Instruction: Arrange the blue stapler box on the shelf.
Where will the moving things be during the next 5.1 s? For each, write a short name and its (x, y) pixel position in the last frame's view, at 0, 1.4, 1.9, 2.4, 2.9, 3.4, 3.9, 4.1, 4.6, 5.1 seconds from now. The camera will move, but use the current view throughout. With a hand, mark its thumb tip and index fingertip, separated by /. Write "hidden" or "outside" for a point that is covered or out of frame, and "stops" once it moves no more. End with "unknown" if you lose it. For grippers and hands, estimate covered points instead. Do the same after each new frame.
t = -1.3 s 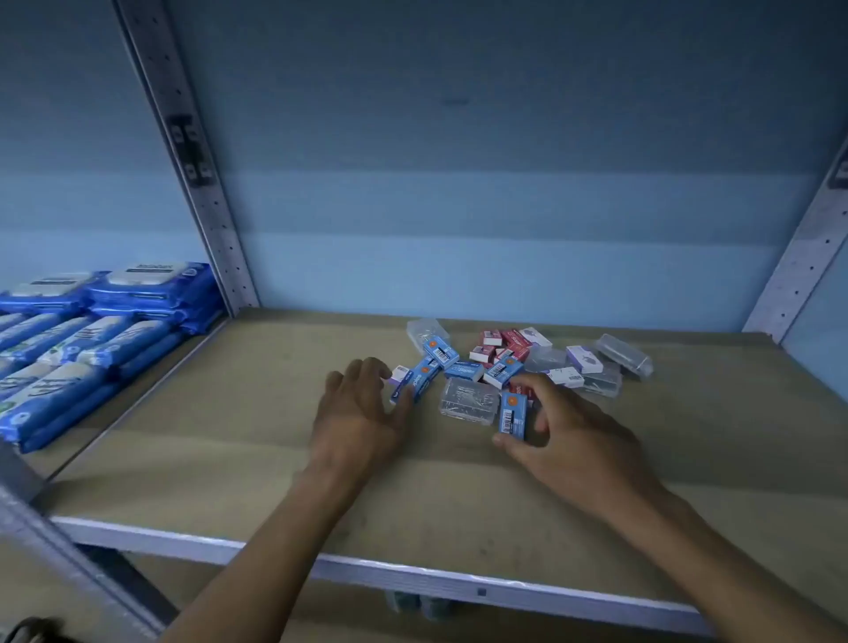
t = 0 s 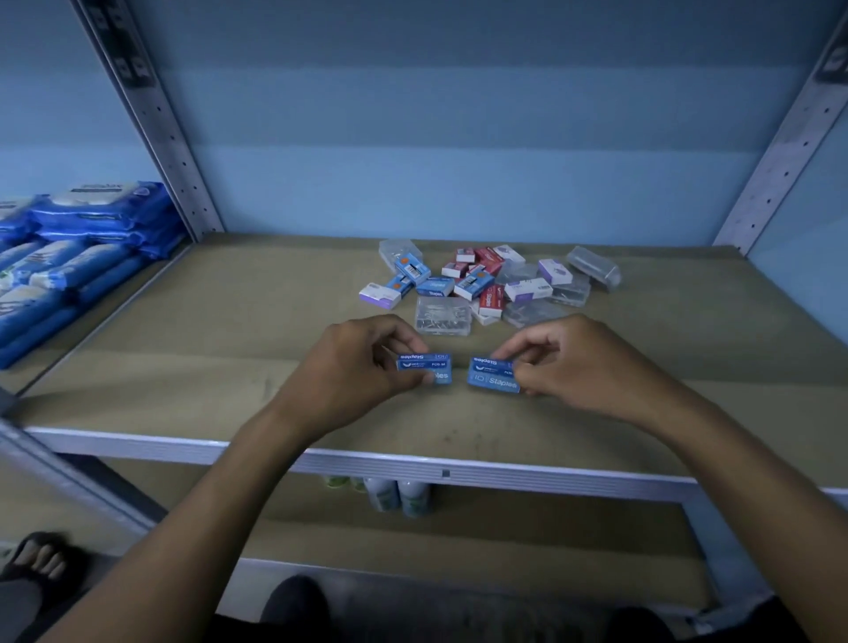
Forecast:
blue staples box: (424, 367) (538, 395) (613, 411) (630, 420) stops
blue staples box: (494, 375) (647, 414) (731, 433) (741, 439) (713, 436) stops
clear paper clip case: (444, 316) (444, 316) (444, 316) (444, 316) (444, 316) (444, 316) (449, 319) (452, 325) (450, 347) (432, 361)
clear paper clip case: (533, 313) (533, 313) (533, 313) (533, 313) (533, 313) (533, 313) (535, 318) (536, 315) (539, 347) (517, 354)
left hand: (430, 378)/(421, 357) (552, 404)/(544, 390) (637, 421)/(628, 405) (653, 434)/(651, 414) (582, 389)/(573, 369) (472, 352)/(453, 300) (436, 340)/(436, 308) (437, 338)/(437, 312) (430, 329)/(436, 338) (416, 348)/(420, 333)
right hand: (515, 375)/(493, 366) (631, 409)/(619, 395) (708, 424)/(694, 410) (716, 434)/(703, 418) (684, 378)/(678, 373) (549, 343)/(554, 315) (532, 331)/(553, 310) (539, 332)/(550, 317) (556, 331)/(537, 327) (524, 330)/(515, 316)

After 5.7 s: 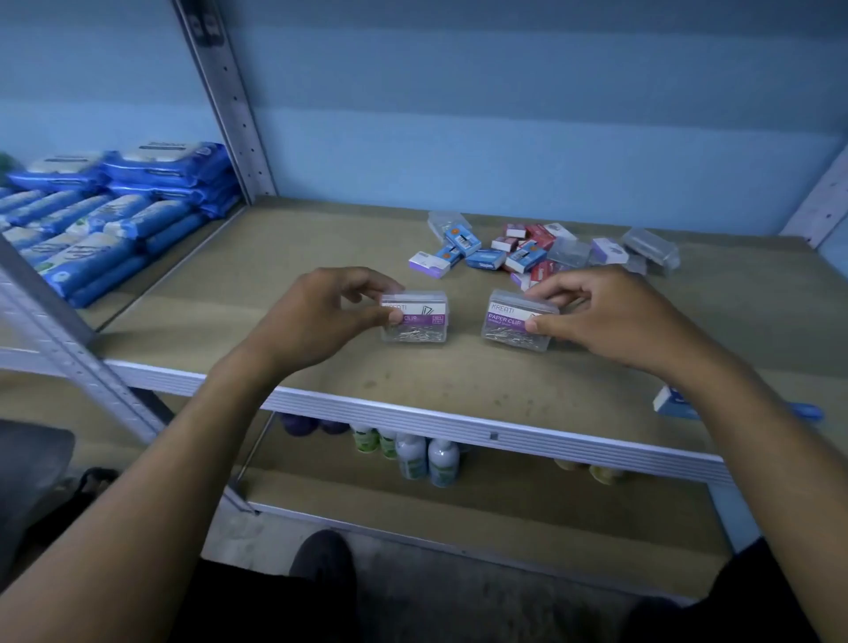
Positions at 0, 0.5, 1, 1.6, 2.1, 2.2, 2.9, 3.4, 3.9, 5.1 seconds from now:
clear paper clip case: (415, 317) (271, 344) (257, 341) (270, 333) stops
clear paper clip case: (518, 321) (382, 339) (338, 347) (346, 340) (340, 342) stops
blue staples box: (485, 260) (485, 260) (485, 260) (485, 260) (485, 260) (485, 260) (485, 260) (485, 260) (493, 261) (508, 341)
blue staples box: (525, 257) (525, 257) (525, 257) (525, 257) (525, 257) (525, 257) (525, 257) (525, 257) (520, 263) (577, 344)
left hand: (398, 315)/(403, 296) (251, 340)/(260, 309) (234, 336)/(241, 303) (244, 329)/(250, 296) (238, 320)/(237, 267) (252, 310)/(253, 258) (477, 292)/(479, 266) (476, 279)/(484, 240) (474, 264)/(489, 244) (525, 370)/(516, 329)
right hand: (526, 324)/(524, 303) (383, 344)/(383, 318) (341, 354)/(336, 326) (343, 349)/(344, 319) (339, 337)/(355, 310) (352, 325)/(368, 307) (552, 308)/(539, 303) (537, 283)/(530, 249) (539, 276)/(515, 245) (585, 341)/(572, 328)

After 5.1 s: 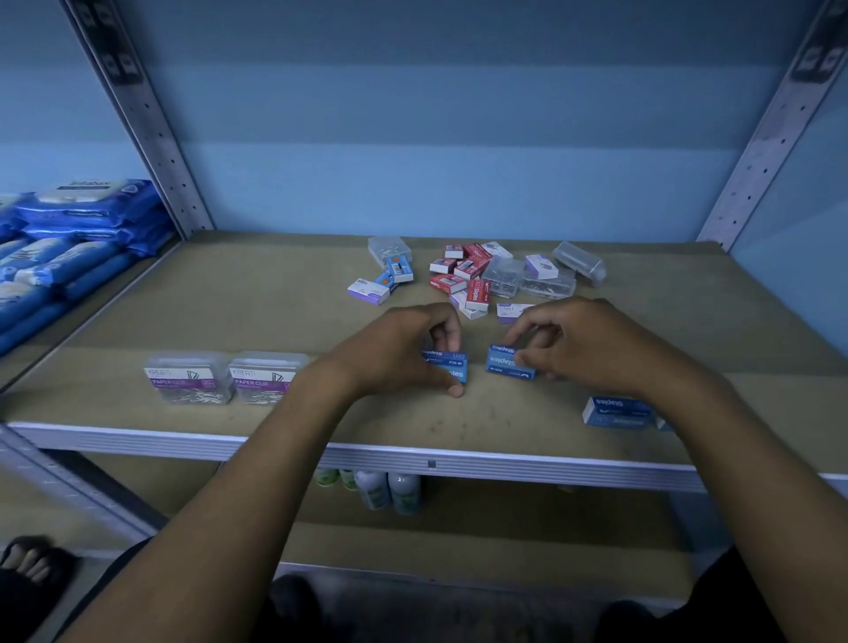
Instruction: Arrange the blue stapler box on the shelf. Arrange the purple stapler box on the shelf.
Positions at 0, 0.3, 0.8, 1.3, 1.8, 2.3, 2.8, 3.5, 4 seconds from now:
blue staples box: (445, 365) (444, 372) (445, 373) (525, 356) (588, 368) (604, 376) (607, 377) (601, 381) (601, 381)
blue staples box: (511, 362) (510, 364) (518, 346) (619, 343) (710, 378) (726, 382) (733, 387) (704, 372) (704, 372)
left hand: (462, 393)/(450, 352) (460, 400)/(456, 355) (448, 383)/(452, 368) (531, 362)/(526, 352) (599, 376)/(597, 363) (623, 385)/(618, 370) (627, 376)/(614, 358) (505, 324)/(505, 314) (486, 309)/(457, 286)
right hand: (518, 358)/(505, 347) (509, 368)/(503, 338) (517, 348)/(508, 329) (605, 341)/(593, 329) (682, 376)/(670, 362) (682, 381)/(670, 365) (678, 375)/(671, 361) (621, 335)/(609, 332) (539, 315)/(527, 302)

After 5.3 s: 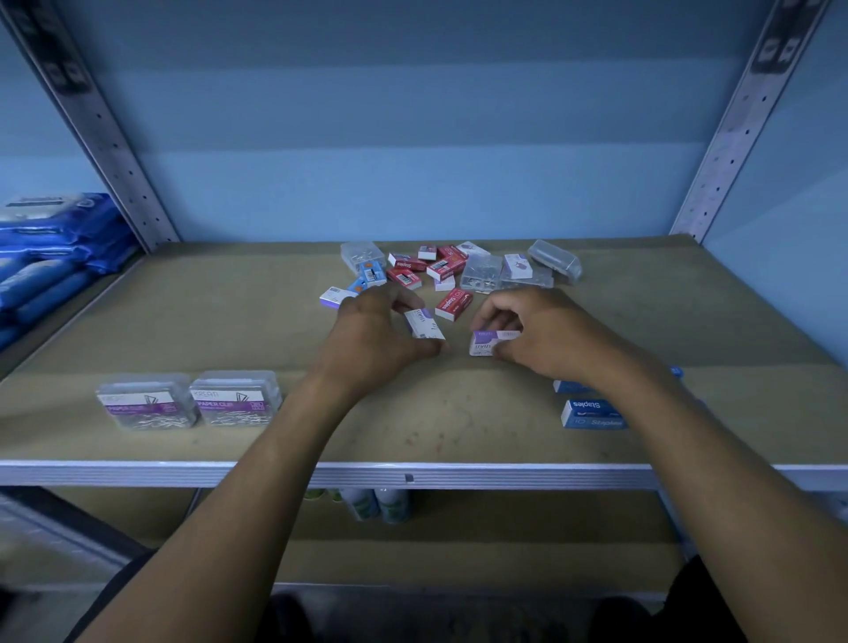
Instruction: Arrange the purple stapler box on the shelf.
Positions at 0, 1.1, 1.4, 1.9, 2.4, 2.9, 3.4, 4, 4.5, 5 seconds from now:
purple and white staples box: (423, 323) (424, 353) (423, 354) (426, 363) (424, 365) (374, 387) (336, 409) stops
purple and white staples box: (493, 343) (487, 357) (487, 357) (487, 357) (488, 357) (447, 377) (398, 409) stops
left hand: (438, 343)/(422, 310) (431, 376)/(423, 341) (429, 364)/(416, 348) (425, 381)/(424, 353) (432, 369)/(422, 358) (383, 386)/(373, 367) (342, 410)/(340, 385) (344, 402)/(334, 372) (363, 340)/(344, 332) (370, 320)/(350, 298)
right hand: (494, 346)/(474, 333) (492, 358)/(466, 348) (492, 357)/(466, 349) (495, 357)/(467, 349) (493, 355)/(476, 345) (454, 376)/(435, 370) (398, 412)/(380, 399) (384, 394)/(384, 373) (437, 361)/(429, 347) (480, 307)/(475, 274)

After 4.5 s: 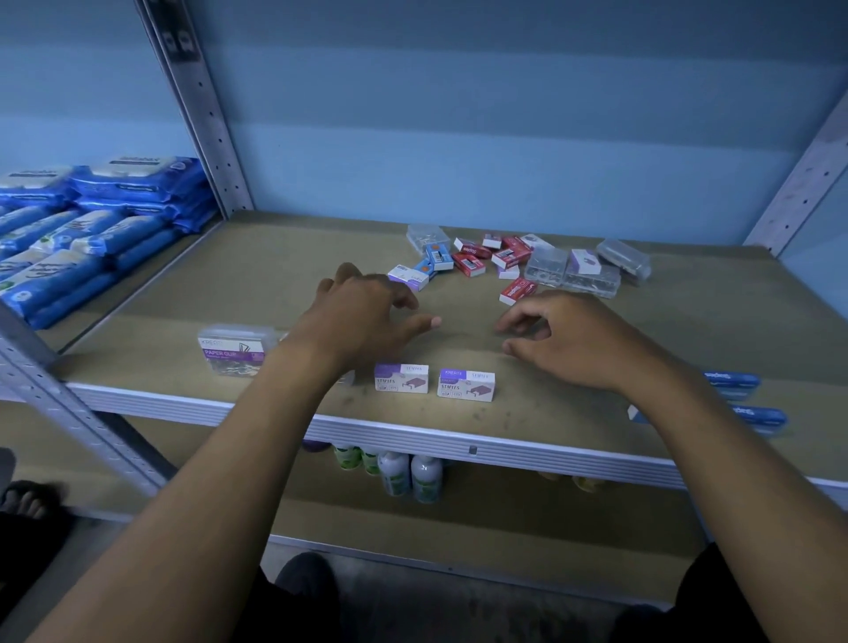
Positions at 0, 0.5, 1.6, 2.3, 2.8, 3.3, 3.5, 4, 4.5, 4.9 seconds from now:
purple and white staples box: (408, 277) (408, 277) (438, 308) (445, 316) (455, 323) (458, 319) (453, 326) (449, 329) (457, 333) (435, 342)
purple and white staples box: (584, 261) hidden (590, 282) (556, 321) (545, 328) (532, 336) (537, 336) (539, 337) (539, 340) (498, 345)
left hand: (439, 315)/(416, 307) (441, 298)/(420, 276) (429, 296)/(438, 289) (450, 325)/(446, 296) (459, 330)/(456, 302) (473, 317)/(451, 306) (473, 316)/(449, 300) (424, 312)/(475, 287) (458, 328)/(465, 317) (433, 342)/(433, 326)
right hand: (506, 344)/(498, 330) (549, 296)/(546, 264) (584, 299)/(578, 277) (559, 324)/(548, 291) (546, 351)/(522, 291) (533, 354)/(505, 303) (531, 357)/(513, 308) (535, 349)/(521, 315) (537, 338)/(524, 318) (503, 346)/(493, 332)

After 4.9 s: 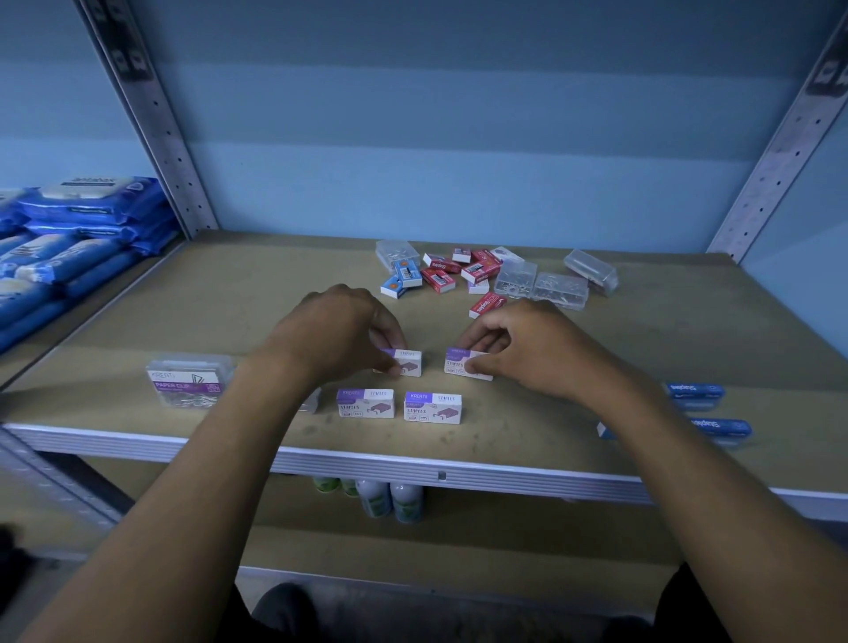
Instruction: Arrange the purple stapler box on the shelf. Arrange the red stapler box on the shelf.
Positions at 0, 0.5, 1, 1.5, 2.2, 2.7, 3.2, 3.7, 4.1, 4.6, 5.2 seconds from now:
purple and white staples box: (403, 362) (375, 371) (369, 373) (378, 374) stops
purple and white staples box: (466, 363) (433, 372) stops
red staples box: (437, 278) (437, 278) (437, 278) (437, 278) (437, 278) (440, 302) (437, 333) (434, 329) (425, 333) stops
red staples box: (486, 305) (486, 305) (486, 305) (486, 305) (483, 312) (494, 323) (497, 346) (496, 346) (507, 342) (517, 334) (506, 347)
left hand: (398, 363)/(398, 347) (374, 373)/(373, 359) (386, 371)/(377, 349) (453, 334)/(433, 310) (478, 318)/(459, 282) (460, 315)/(451, 304) (428, 316)/(444, 316) (425, 321)/(449, 313) (424, 337)/(430, 314) (422, 306)/(429, 314) (422, 310)/(430, 317)
right hand: (470, 365)/(460, 351) (435, 376)/(422, 361) (431, 357)/(428, 353) (495, 336)/(480, 318) (501, 320)/(471, 306) (515, 331)/(481, 320) (522, 345)/(488, 331) (495, 351)/(488, 335) (506, 355)/(497, 334) (513, 343)/(500, 313) (513, 334)/(494, 310)

